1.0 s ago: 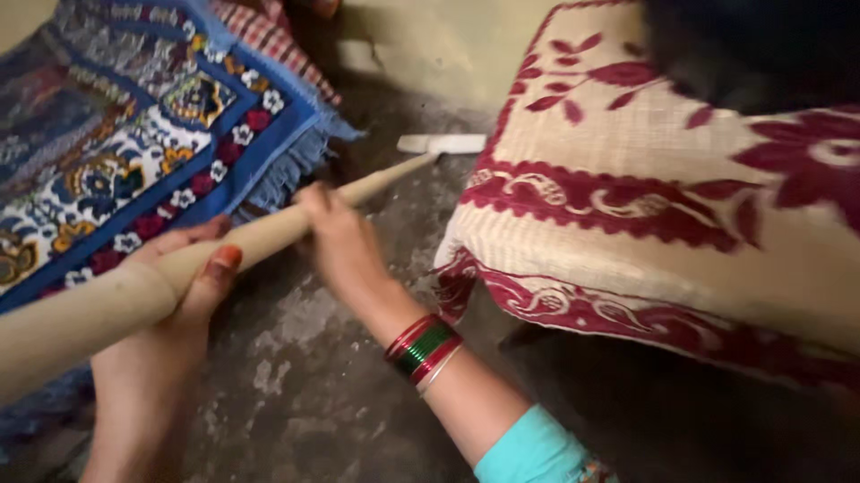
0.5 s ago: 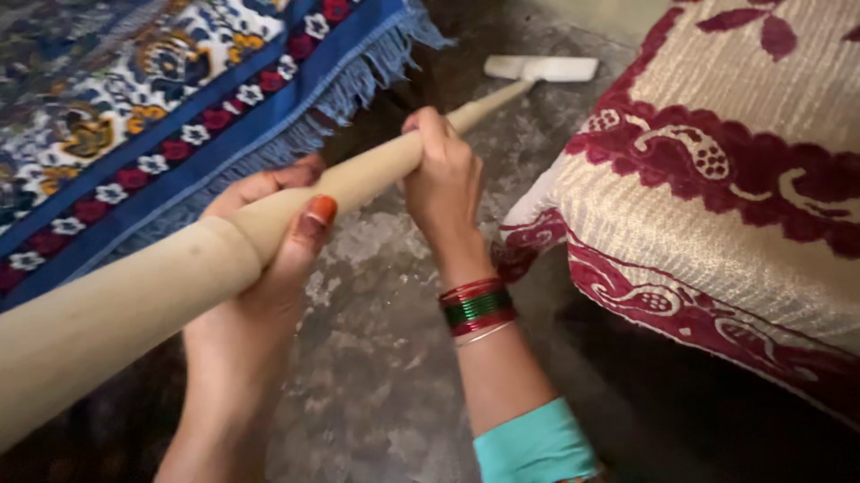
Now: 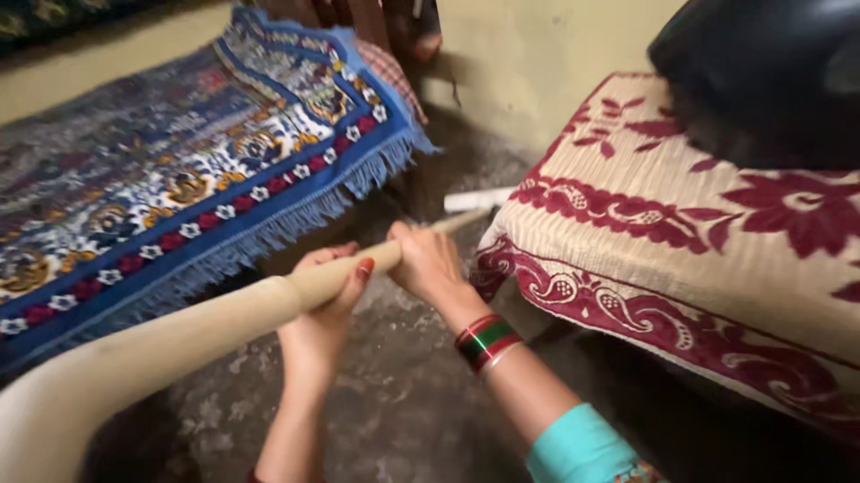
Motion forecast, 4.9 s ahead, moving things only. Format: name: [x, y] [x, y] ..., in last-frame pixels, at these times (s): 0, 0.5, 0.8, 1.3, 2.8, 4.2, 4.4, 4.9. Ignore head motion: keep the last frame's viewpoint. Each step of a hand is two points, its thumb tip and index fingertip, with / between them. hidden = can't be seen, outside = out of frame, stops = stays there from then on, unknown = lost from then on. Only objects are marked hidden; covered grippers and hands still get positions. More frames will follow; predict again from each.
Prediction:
long white plastic vacuum wand with floor head: [376, 258] [370, 288] [294, 322] [289, 334] [216, 361] [203, 376] [222, 385] [234, 461]
left hand: [370, 264]/[353, 252] [372, 307]/[349, 287] [253, 345]/[242, 327] [246, 368]/[234, 343] [188, 402]/[185, 375] [190, 424]/[168, 392] [131, 476]/[146, 427] outside
right hand: [391, 251]/[395, 240] [383, 281]/[393, 263] [331, 320]/[333, 298] [327, 329]/[328, 307] [236, 339]/[236, 328] [232, 350]/[231, 344] [236, 366]/[228, 357] [260, 435]/[246, 424]

